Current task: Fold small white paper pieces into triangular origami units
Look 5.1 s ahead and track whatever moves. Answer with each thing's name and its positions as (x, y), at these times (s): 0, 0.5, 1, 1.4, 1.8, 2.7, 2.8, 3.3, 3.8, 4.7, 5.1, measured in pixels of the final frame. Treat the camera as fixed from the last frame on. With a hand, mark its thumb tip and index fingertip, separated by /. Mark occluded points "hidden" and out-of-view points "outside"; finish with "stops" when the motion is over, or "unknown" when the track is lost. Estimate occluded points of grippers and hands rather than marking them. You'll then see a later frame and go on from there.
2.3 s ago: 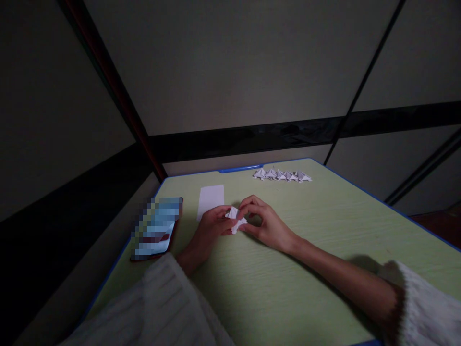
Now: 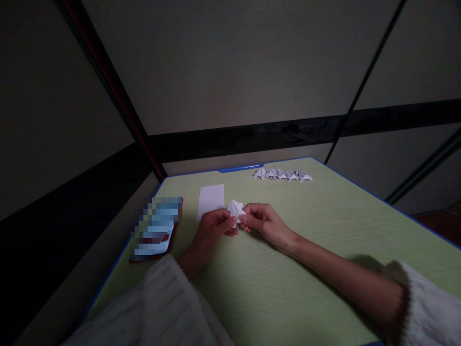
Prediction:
white folded origami piece: (236, 210) (235, 206) (236, 204) (248, 207) (247, 206) (251, 199) (251, 198) (251, 194) (251, 189) (247, 176) (247, 176)
left hand: (239, 219)/(238, 224) (237, 215)/(239, 222) (236, 215)/(235, 225) (233, 215)/(230, 226) (233, 215)/(231, 228) (236, 218)/(232, 230) (236, 218)/(233, 230) (236, 219)/(233, 230) (238, 219)/(234, 231) (225, 214)/(226, 215) (221, 220)/(218, 211)
right hand: (237, 220)/(243, 224) (239, 215)/(243, 219) (242, 209)/(246, 219) (256, 208)/(263, 216) (250, 212)/(253, 210) (247, 222)/(252, 208) (247, 222)/(252, 206) (245, 215)/(252, 205) (242, 218)/(249, 207) (245, 210)/(250, 203) (247, 212)/(251, 209)

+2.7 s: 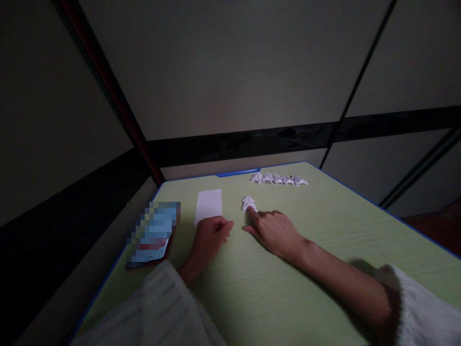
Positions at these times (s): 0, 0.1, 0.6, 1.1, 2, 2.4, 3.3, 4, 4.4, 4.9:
white folded origami piece: (249, 204) (249, 203) (248, 199) (249, 194) (245, 181) stops
left hand: (234, 222)/(230, 235) (234, 223)/(231, 235) (234, 223)/(231, 235) (235, 224)/(232, 236) (223, 219)/(224, 220) (219, 224)/(216, 215) (213, 226)/(220, 221) (210, 226)/(218, 218) (208, 219)/(215, 222) (198, 218)/(206, 219)
right hand: (244, 226)/(250, 212) (244, 227)/(250, 211) (243, 220)/(250, 209) (240, 223)/(247, 212) (243, 214)/(248, 208) (245, 216)/(248, 213) (247, 217)/(249, 216) (247, 217)/(249, 216) (232, 239)/(229, 225) (235, 237)/(237, 230)

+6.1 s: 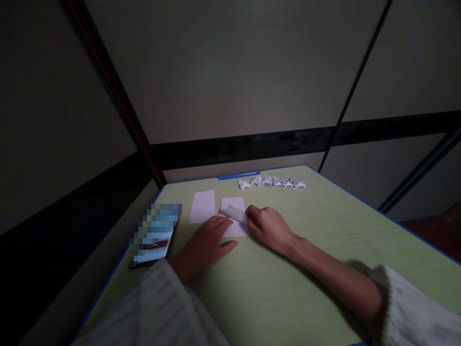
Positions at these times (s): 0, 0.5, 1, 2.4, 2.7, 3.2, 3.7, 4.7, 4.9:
white paper sheet: (234, 216) (235, 214) (232, 210) (223, 216) (230, 212) (240, 218) (239, 224) stops
left hand: (232, 241)/(233, 224) (226, 231)/(234, 229) (231, 229)/(238, 225) (220, 214)/(223, 209) (227, 219)/(230, 213) (231, 221)/(238, 218) (236, 220)/(240, 220) (236, 220)/(238, 228) (233, 218)/(228, 234)
right hand: (251, 220)/(249, 220) (250, 221)/(248, 221) (248, 221)/(243, 221) (243, 237)/(236, 240) (245, 215)/(246, 215) (246, 210)/(250, 211) (244, 211)/(250, 214) (244, 210)/(251, 214) (244, 211)/(244, 207)

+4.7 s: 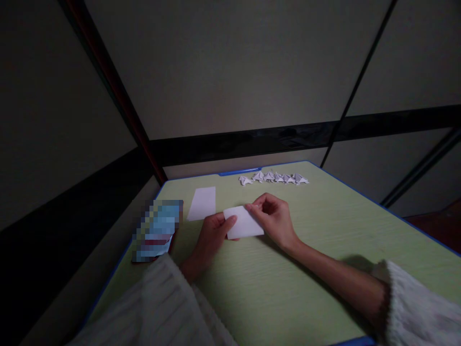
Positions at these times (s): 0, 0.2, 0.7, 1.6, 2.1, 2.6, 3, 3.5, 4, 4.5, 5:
white paper sheet: (243, 222) (240, 221) (241, 223) (239, 223) (243, 219) (247, 233) (239, 216) (234, 213) (231, 211) (236, 213) (243, 220)
left hand: (239, 217)/(240, 225) (236, 215)/(231, 231) (236, 216)/(232, 231) (234, 215)/(232, 228) (239, 220)/(239, 231) (242, 227)/(233, 242) (231, 215)/(225, 232) (225, 213)/(219, 230) (223, 212)/(220, 226) (228, 212)/(225, 229) (245, 230)/(245, 233)
right hand: (246, 206)/(253, 211) (247, 208)/(247, 203) (254, 210)/(250, 206) (252, 208)/(246, 205) (243, 213)/(243, 215) (242, 226)/(247, 226) (244, 215)/(252, 208) (256, 202)/(264, 198) (246, 214)/(245, 212) (246, 217)/(241, 198) (251, 206)/(250, 204)

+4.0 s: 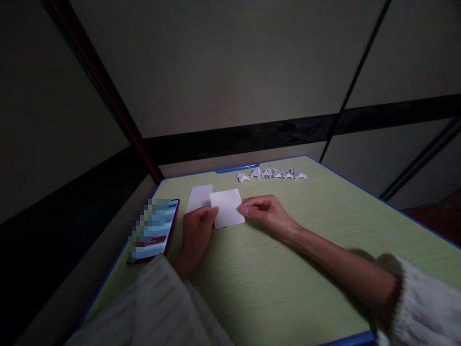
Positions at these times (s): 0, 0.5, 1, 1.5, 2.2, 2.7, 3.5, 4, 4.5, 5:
white paper sheet: (227, 209) (232, 210) (239, 217) (249, 253) (247, 238) (240, 241) (227, 217) (228, 211) (235, 212) (232, 212)
left hand: (219, 209)/(215, 224) (223, 210)/(220, 227) (241, 227)/(241, 231) (241, 232)/(237, 243) (235, 219)/(234, 229) (231, 219)/(228, 231) (212, 206)/(215, 217) (216, 208)/(219, 215) (225, 209)/(230, 214) (230, 213)/(230, 212)
right hand: (242, 210)/(241, 209) (242, 214)/(237, 194) (247, 202)/(247, 200) (242, 229)/(241, 230) (243, 217)/(243, 218) (243, 224)/(248, 230) (242, 225)/(229, 219) (241, 210)/(237, 213) (243, 205)/(244, 209) (239, 210)/(242, 211)

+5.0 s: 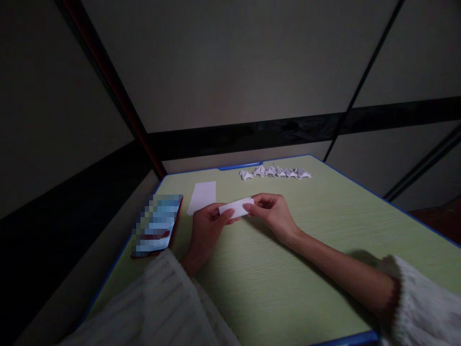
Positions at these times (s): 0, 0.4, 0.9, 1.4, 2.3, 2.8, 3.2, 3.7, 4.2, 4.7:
white paper sheet: (237, 209) (237, 209) (237, 209) (237, 213) (245, 221) (240, 220) (235, 214) (238, 218) (248, 247) (259, 248)
left hand: (235, 209)/(235, 209) (235, 210)/(235, 209) (236, 210)/(234, 211) (237, 213)/(234, 212) (249, 222)/(242, 236) (246, 223)/(238, 243) (240, 217)/(235, 237) (243, 222)/(239, 229) (245, 235)/(241, 245) (241, 239)/(234, 251)
right hand: (244, 206)/(247, 208) (244, 207)/(248, 209) (244, 207)/(253, 209) (242, 206)/(244, 210) (245, 203)/(251, 215) (240, 210)/(247, 222) (239, 212)/(246, 223) (243, 212)/(250, 224) (246, 236)/(257, 242) (257, 238)/(267, 242)

